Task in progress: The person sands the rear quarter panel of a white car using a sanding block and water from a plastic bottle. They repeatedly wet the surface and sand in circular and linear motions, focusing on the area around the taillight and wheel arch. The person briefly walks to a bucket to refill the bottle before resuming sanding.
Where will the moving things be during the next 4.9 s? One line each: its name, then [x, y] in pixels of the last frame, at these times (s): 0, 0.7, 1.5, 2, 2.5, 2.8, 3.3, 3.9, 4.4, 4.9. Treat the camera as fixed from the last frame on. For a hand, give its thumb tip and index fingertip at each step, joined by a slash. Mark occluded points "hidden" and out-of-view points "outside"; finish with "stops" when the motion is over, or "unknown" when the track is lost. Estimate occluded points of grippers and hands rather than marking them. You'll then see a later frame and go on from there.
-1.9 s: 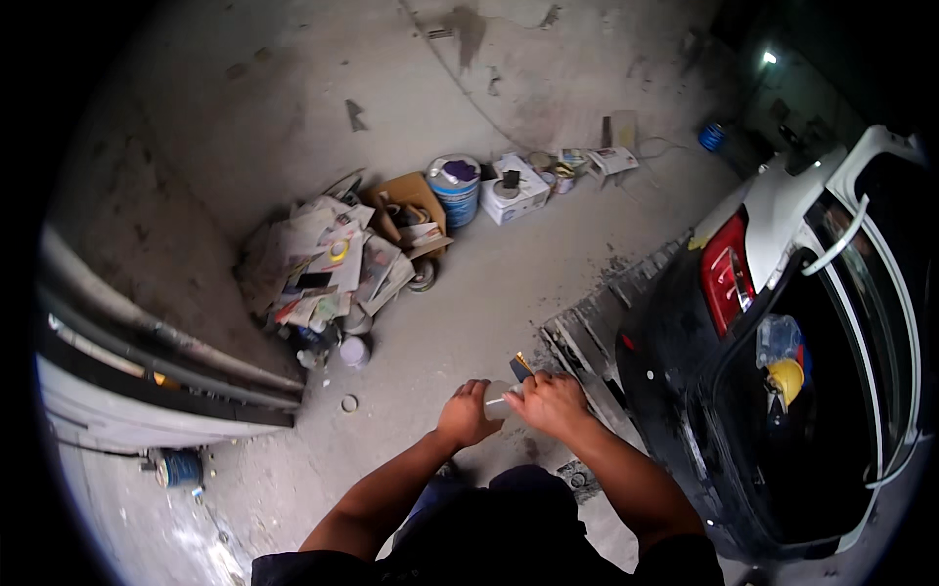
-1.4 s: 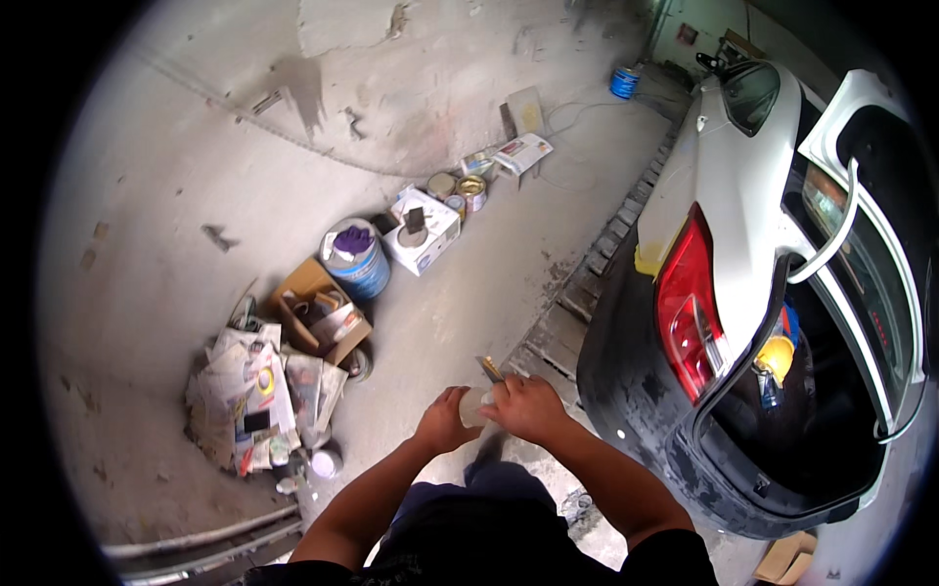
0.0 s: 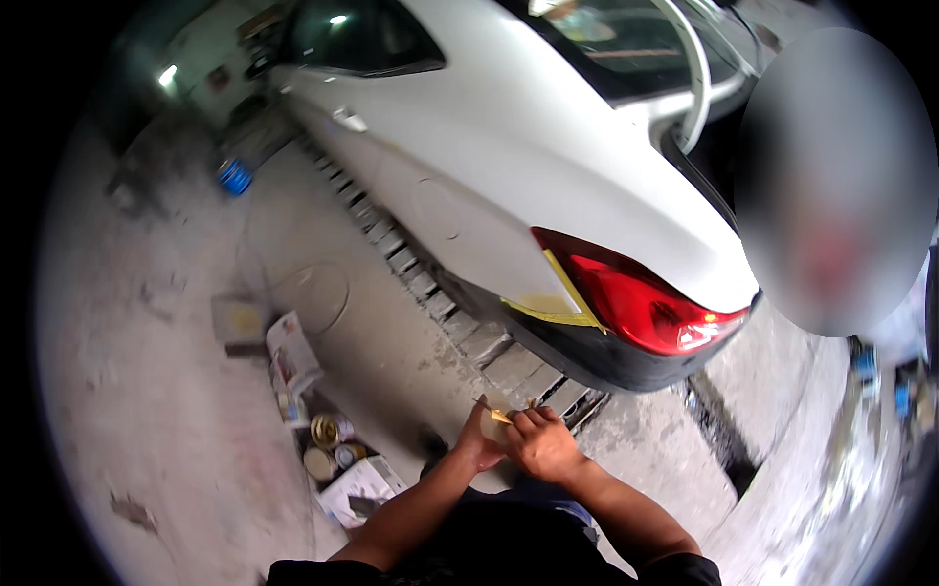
clear plastic water bottle: [494, 428] [483, 311] [449, 272] [439, 269] [422, 256] [423, 255] [429, 262] [427, 276] [430, 291] [441, 289]
dark gray sandpaper sheet: [503, 418] [504, 460] [489, 304] [483, 303] [479, 300] [460, 285] [494, 300] [506, 311] [516, 321] [511, 310]
left hand: [480, 395]/[523, 403] [478, 339]/[502, 307] [430, 290]/[462, 269] [426, 288]/[450, 263] [417, 280]/[444, 248] [421, 278]/[444, 244] [425, 284]/[450, 256] [421, 296]/[449, 269] [432, 312]/[455, 282] [435, 309]/[461, 281]
right hand: [515, 444]/[513, 431] [496, 458]/[500, 466] [502, 305]/[524, 316] [503, 298]/[523, 311] [494, 301]/[510, 307] [468, 277]/[489, 289] [494, 290]/[514, 310] [517, 310]/[536, 341] [513, 310]/[533, 342] [524, 313]/[543, 332]

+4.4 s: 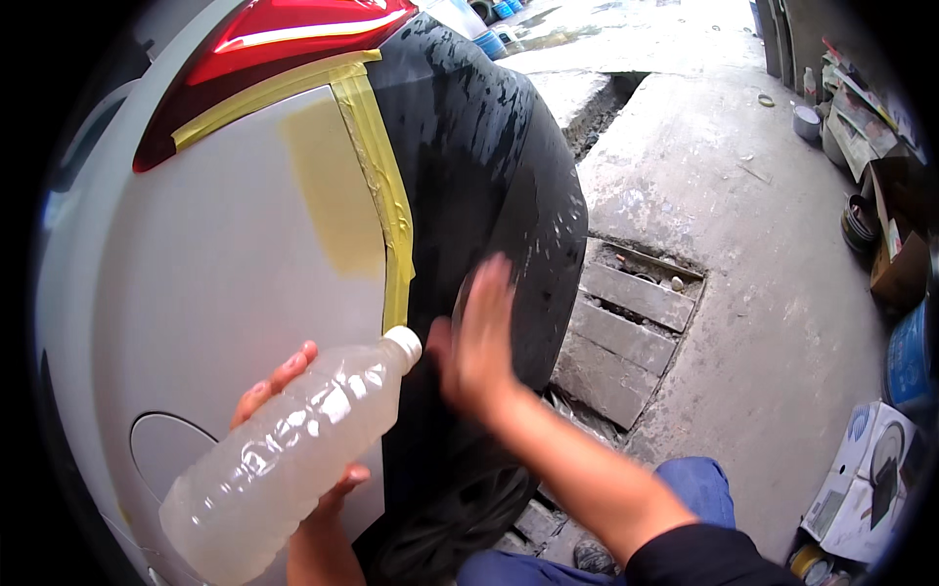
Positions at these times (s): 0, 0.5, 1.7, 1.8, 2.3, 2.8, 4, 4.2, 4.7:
clear plastic water bottle: [286, 457] [289, 422] [295, 403] [304, 398] [322, 407] [339, 404] [354, 387] [362, 380] [349, 378]
dark gray sandpaper sheet: [462, 305] [431, 311] [481, 245] [532, 171] [512, 243] [551, 240] [528, 389] [596, 252] [588, 270]
left hand: [382, 479]/[264, 370] [375, 468]/[263, 352] [370, 475]/[262, 347] [377, 473]/[267, 344] [405, 453]/[299, 345] [417, 448]/[327, 339] [393, 440]/[309, 337] [398, 439]/[307, 336] [379, 442]/[295, 332]
right hand: [440, 316]/[497, 260] [436, 285]/[453, 221] [458, 269]/[511, 215] [507, 166]/[549, 145] [486, 262]/[536, 225] [528, 233]/[568, 217] [519, 369]/[551, 343] [573, 254]/[596, 249] [571, 274]/[568, 283]

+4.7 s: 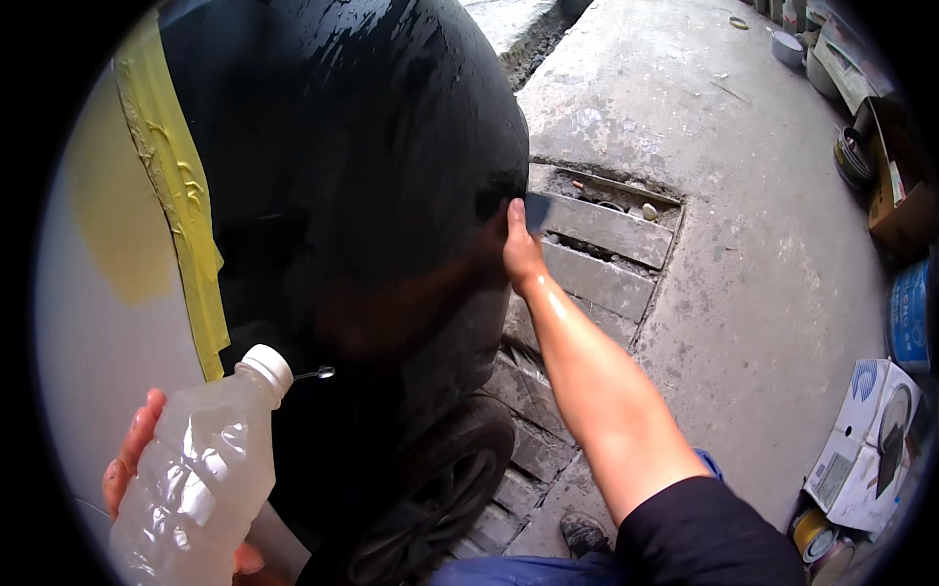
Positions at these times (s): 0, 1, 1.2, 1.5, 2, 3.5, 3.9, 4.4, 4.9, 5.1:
clear plastic water bottle: [198, 481] [208, 468] [201, 476] [219, 488] [207, 505] outside outside outside outside outside
dark gray sandpaper sheet: [531, 211] [551, 213] [523, 332] [484, 389] [380, 484] [310, 483] [331, 486] [414, 506] [404, 526] [376, 557]
left hand: [263, 559]/[123, 434] [261, 571]/[115, 430] [279, 548]/[125, 431] [293, 553]/[132, 435] [293, 573]/[137, 431] outside/[154, 578] outside/[152, 570] outside/[151, 564] outside/[150, 574] outside/[153, 576]
right hand: [510, 220]/[508, 230] [515, 215]/[498, 237] [516, 316]/[495, 327] [473, 366]/[490, 365] [366, 487]/[404, 427] [332, 473]/[279, 429] [346, 473]/[299, 419] [405, 488]/[356, 484] [399, 498]/[347, 497] [378, 521]/[325, 524]

